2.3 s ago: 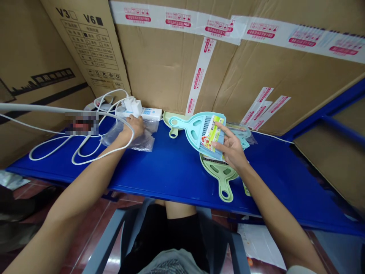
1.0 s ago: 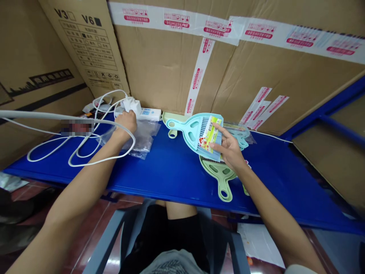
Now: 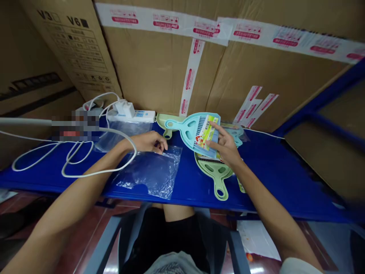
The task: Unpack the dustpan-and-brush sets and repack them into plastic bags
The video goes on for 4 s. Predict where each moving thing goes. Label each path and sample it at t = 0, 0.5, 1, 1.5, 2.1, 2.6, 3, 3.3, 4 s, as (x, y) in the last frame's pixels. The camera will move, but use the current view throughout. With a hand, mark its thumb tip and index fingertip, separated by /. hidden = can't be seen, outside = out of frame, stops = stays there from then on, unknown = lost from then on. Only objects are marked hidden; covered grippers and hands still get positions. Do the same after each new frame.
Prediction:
blue dustpan-and-brush set with label: (199, 132) (206, 148) (196, 164) (176, 166) (193, 137) (192, 137) (195, 136) (196, 138) (189, 136)
clear plastic bag: (151, 171) (151, 172) (156, 183) (153, 180) (179, 137) (181, 139) (183, 139) (186, 142) (196, 138)
left hand: (165, 154)/(168, 151) (170, 150)/(169, 149) (178, 166)/(176, 165) (174, 152)/(177, 148) (167, 126)/(168, 128) (167, 128)/(172, 128) (169, 128)/(172, 128) (171, 130)/(176, 129) (164, 126)/(168, 125)
right hand: (205, 143)/(209, 120) (215, 154)/(205, 133) (210, 165)/(194, 144) (189, 170)/(180, 147) (202, 146)/(204, 124) (201, 150)/(200, 126) (215, 130)/(213, 121) (214, 131)/(204, 131) (217, 131)/(223, 122)

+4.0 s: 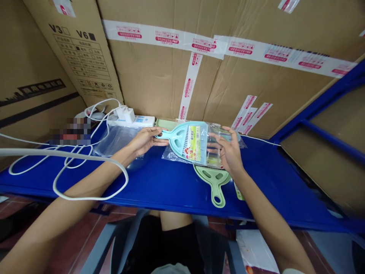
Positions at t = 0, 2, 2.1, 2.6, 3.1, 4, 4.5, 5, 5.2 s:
blue dustpan-and-brush set with label: (187, 142) (225, 134) stops
clear plastic bag: (194, 144) (226, 132) stops
green dustpan-and-brush set with label: (214, 178) (214, 178) (214, 178) (214, 178) (206, 168) (187, 153) (190, 157) (207, 144) (211, 141)
green dustpan: (168, 125) (168, 125) (168, 125) (168, 125) (168, 125) (168, 125) (168, 125) (169, 127) (169, 135)
left hand: (163, 131)/(167, 131) (171, 135)/(172, 135) (170, 136)/(172, 135) (170, 137)/(171, 137) (171, 140)/(172, 140) (185, 151)/(187, 152) (182, 159)/(188, 156) (170, 144)/(166, 148) (168, 146)/(160, 151)
right hand: (214, 138)/(220, 129) (230, 123)/(225, 123) (233, 122)/(231, 122) (227, 143)/(230, 135) (220, 190)/(203, 152) (189, 173)/(196, 140) (200, 146)/(199, 141) (216, 135)/(217, 135) (222, 134)/(222, 133)

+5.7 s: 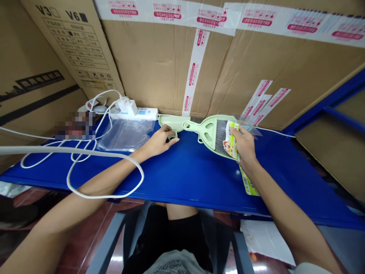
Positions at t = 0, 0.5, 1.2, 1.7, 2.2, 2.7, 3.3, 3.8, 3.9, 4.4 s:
green dustpan-and-brush set with label: (217, 135) (218, 136) (218, 136) (218, 142) (209, 159) (196, 154) (202, 141) (202, 139) (202, 140) (205, 143)
clear plastic bag: (125, 135) (125, 135) (136, 131) (171, 178) (169, 188) (180, 165) (190, 143) (192, 142) (192, 143) (195, 146)
left hand: (179, 139)/(178, 137) (175, 134)/(175, 130) (130, 119)/(132, 110) (182, 161)/(187, 158) (187, 167)/(190, 169) (175, 130)/(177, 129) (178, 133)/(177, 137) (179, 136)/(184, 135) stops
right hand: (228, 127)/(229, 126) (227, 127)/(229, 125) (229, 126)/(230, 126) (223, 130)/(224, 127) (209, 142)/(206, 138) (204, 141)/(205, 138) (216, 134)/(213, 128) (208, 145)/(207, 128) (210, 142)/(209, 125) (222, 126)/(212, 128)

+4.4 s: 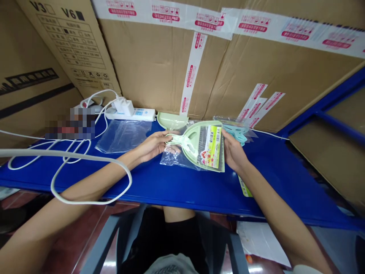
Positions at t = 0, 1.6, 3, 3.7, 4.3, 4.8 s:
green dustpan-and-brush set with label: (201, 145) (254, 122) (232, 126) stops
clear plastic bag: (191, 147) (254, 123) (234, 126) stops
green dustpan: (172, 121) (172, 121) (171, 122) (171, 128) (176, 132) (190, 158)
green brush with gray bristles: (197, 129) (197, 129) (197, 129) (202, 133) (224, 126) (203, 144)
left hand: (174, 138)/(181, 134) (173, 131)/(180, 134) (170, 139)/(170, 140) (171, 140)/(161, 144) (161, 139)/(164, 139) (169, 151)/(173, 152)
right hand: (218, 128)/(208, 129) (255, 110)/(251, 108) (213, 148)/(210, 144) (205, 150)/(197, 145) (253, 119)/(250, 119) (221, 131)/(219, 126)

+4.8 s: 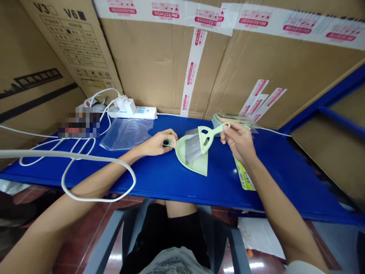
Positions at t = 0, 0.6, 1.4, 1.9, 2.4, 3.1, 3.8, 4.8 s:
green dustpan: (192, 155) (202, 169) (195, 159) (192, 160) (188, 149) (189, 149) stops
green brush with gray bristles: (204, 139) (198, 146) (190, 154) (187, 156) (185, 147) (187, 147) stops
yellow-green label card: (245, 174) (245, 174) (245, 174) (245, 174) (245, 174) (246, 176) (239, 173) (222, 143)
left hand: (171, 148)/(175, 149) (182, 158)/(181, 157) (182, 144)/(182, 141) (182, 147)/(178, 143) (176, 141)/(171, 137) (177, 143)/(173, 139) stops
right hand: (221, 128)/(220, 122) (186, 169)/(202, 121) (193, 170)/(186, 146) (190, 171)/(184, 147) (198, 159)/(192, 143) (242, 170)/(233, 155) (232, 170)/(233, 166) (218, 137)/(216, 136)

